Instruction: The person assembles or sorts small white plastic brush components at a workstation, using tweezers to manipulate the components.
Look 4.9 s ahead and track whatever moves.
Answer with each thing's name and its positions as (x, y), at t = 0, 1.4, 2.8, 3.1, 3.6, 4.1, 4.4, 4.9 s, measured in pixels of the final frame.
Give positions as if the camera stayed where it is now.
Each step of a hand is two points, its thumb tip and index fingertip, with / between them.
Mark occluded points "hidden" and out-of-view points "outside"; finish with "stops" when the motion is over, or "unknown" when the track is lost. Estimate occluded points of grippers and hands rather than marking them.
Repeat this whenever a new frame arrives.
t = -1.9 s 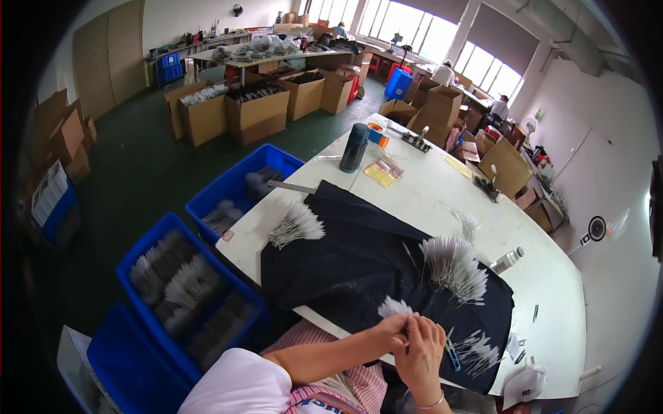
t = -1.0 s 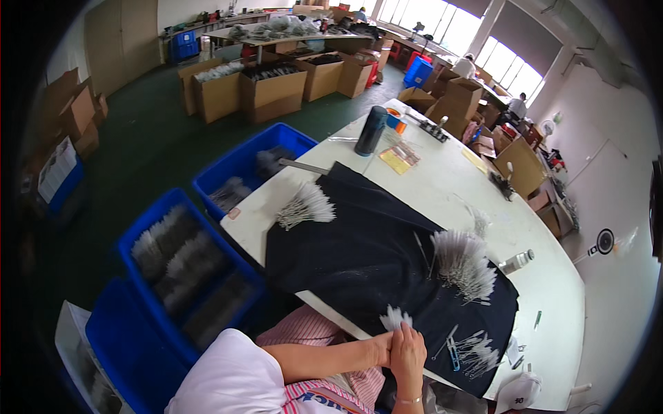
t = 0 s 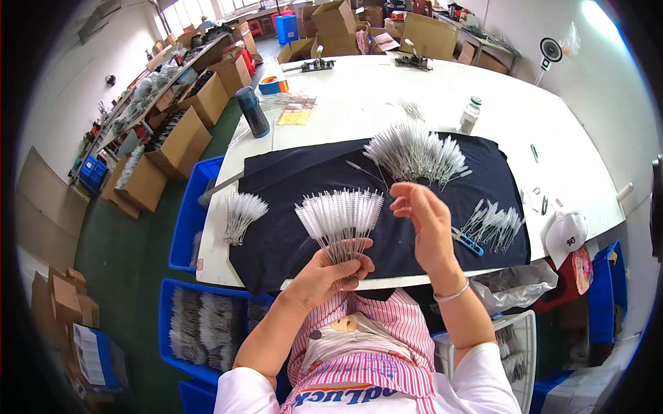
bundle of white wire brushes: (341, 224) (339, 220) (355, 225) (354, 225) (358, 222) (356, 222) (352, 222) (346, 221)
single white wire brush: hidden hidden (406, 205) (475, 213) hidden hidden hidden hidden
left hand: (359, 262)/(370, 245) (359, 250)/(365, 243) (376, 258)/(377, 244) (378, 259)/(381, 247) (378, 258)/(383, 250) (373, 257)/(376, 250) (373, 255)/(373, 249) (366, 251)/(363, 253)
right hand: (414, 192)/(394, 188) (369, 228)/(365, 232) (400, 214)/(396, 215) (472, 223)/(471, 225) (384, 252)/(381, 231) (362, 243)/(363, 238) (362, 240)/(361, 237) (367, 241)/(360, 238)

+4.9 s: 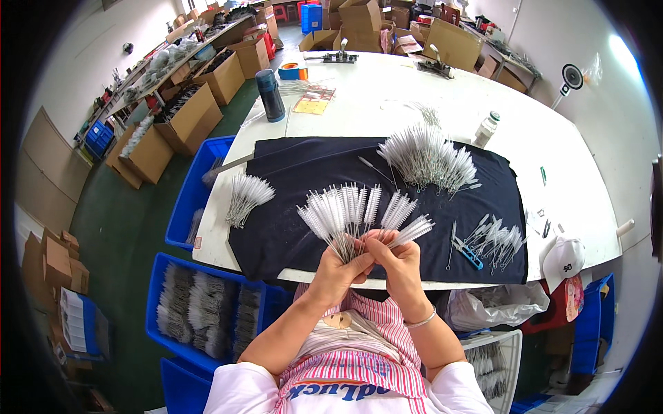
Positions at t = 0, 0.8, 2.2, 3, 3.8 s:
left hand: (372, 252)/(369, 253) (381, 261)/(375, 258) (361, 242)/(360, 230) (360, 253)/(368, 245) (358, 259)/(364, 246)
right hand: (374, 242)/(367, 238) (391, 236)/(388, 236) (407, 224)/(418, 235) (409, 222)/(398, 213) (387, 181)/(384, 169)

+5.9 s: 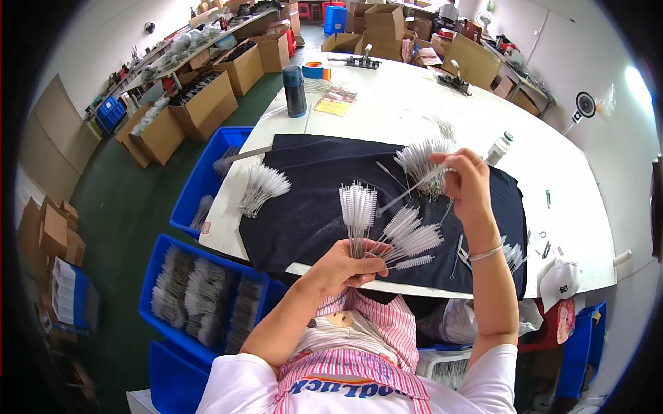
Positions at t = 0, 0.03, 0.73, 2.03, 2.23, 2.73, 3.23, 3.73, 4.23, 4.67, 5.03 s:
bundle of white wire brushes: (375, 226) (375, 226) (380, 224) (365, 214) (364, 212) (366, 212) (367, 217) (377, 241) (380, 239) (384, 244) (371, 275)
few white wire brushes: (420, 184) (420, 180) hidden (444, 221) (443, 225) (426, 192) (417, 191) (458, 220) hidden hidden hidden
left hand: (381, 263)/(388, 251) (381, 264)/(387, 252) (386, 260)/(387, 245) (372, 246)/(360, 237) (373, 247)/(358, 237) (373, 244)/(365, 236) (371, 251)/(365, 243) (376, 261)/(376, 256) (376, 254)/(385, 257) (386, 269)/(393, 275) (383, 288)/(392, 300)
right hand: (450, 159)/(445, 163) (456, 155)/(451, 159) (390, 193)/(396, 188) (405, 190)/(399, 195) (420, 179)/(410, 186) (405, 195)/(404, 188) (396, 200)/(395, 199) (483, 214)/(482, 219) (490, 220)/(502, 217) (384, 237)/(398, 211) (373, 255)/(364, 230)

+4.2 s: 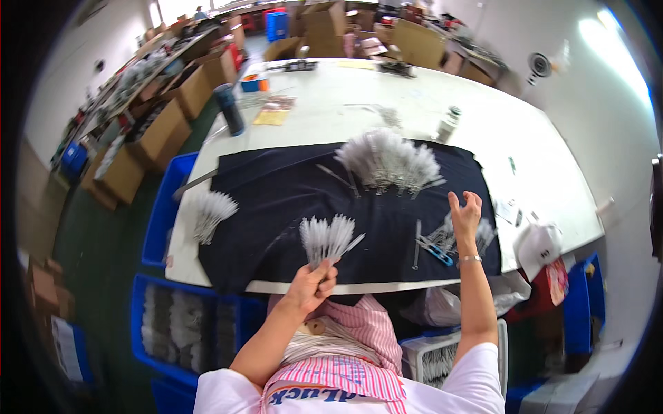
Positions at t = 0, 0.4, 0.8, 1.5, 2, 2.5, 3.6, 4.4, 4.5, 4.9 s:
bundle of white wire brushes: (327, 243) (330, 248) (319, 283) (305, 280) (299, 266) (316, 261) (312, 261) (328, 271) (326, 269) (333, 304)
handful of white wire brushes: hidden hidden hidden (425, 168) (423, 170) (443, 167) (407, 187) (357, 254) (356, 254) hidden
left hand: (326, 259)/(337, 260) (336, 274)/(346, 278) (333, 294)/(346, 304) (315, 291)/(321, 299) (312, 275)/(318, 280) (334, 271)/(337, 278) (330, 262)/(333, 257) (345, 286)/(348, 275) (341, 289)/(345, 279) (343, 332)/(351, 320)
right hand: (446, 200)/(459, 194) (325, 242)/(339, 212) (313, 263)/(305, 239) (411, 178)/(411, 181) (414, 175)/(422, 178) (437, 172)/(437, 173) (396, 192)/(387, 197) (347, 271)/(343, 264) (339, 274)/(336, 266) (348, 282)/(349, 231)

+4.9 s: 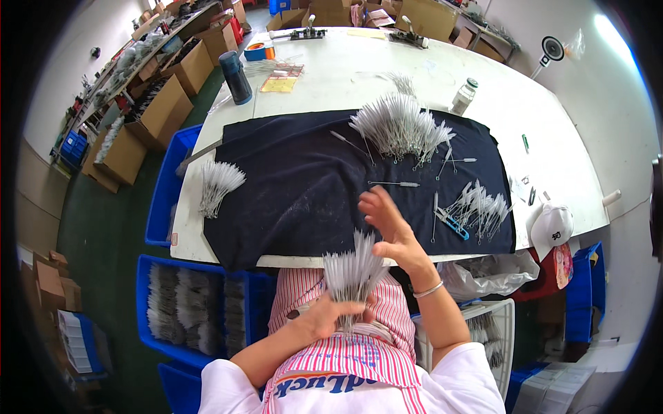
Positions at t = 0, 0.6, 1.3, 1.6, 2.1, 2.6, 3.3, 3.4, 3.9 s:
bundle of white wire brushes: (351, 277) (341, 300) (324, 211) (316, 202) (310, 194) (309, 190) (308, 185) (311, 193) (323, 222)
left hand: (362, 308)/(369, 295) (356, 338)/(356, 322) (344, 252)/(354, 235) (339, 234)/(343, 213) (333, 225)/(333, 207) (334, 222)/(333, 203) (328, 213)/(326, 197) (325, 220)/(324, 209) (317, 257)/(320, 264)
right hand: (372, 254)/(370, 199) (358, 304)/(340, 266) (351, 184)/(345, 156) (353, 164)/(351, 148) (339, 172)/(333, 150) (333, 167)/(325, 150) (360, 207)/(334, 166) (338, 231)/(317, 185) (319, 227)/(305, 207)

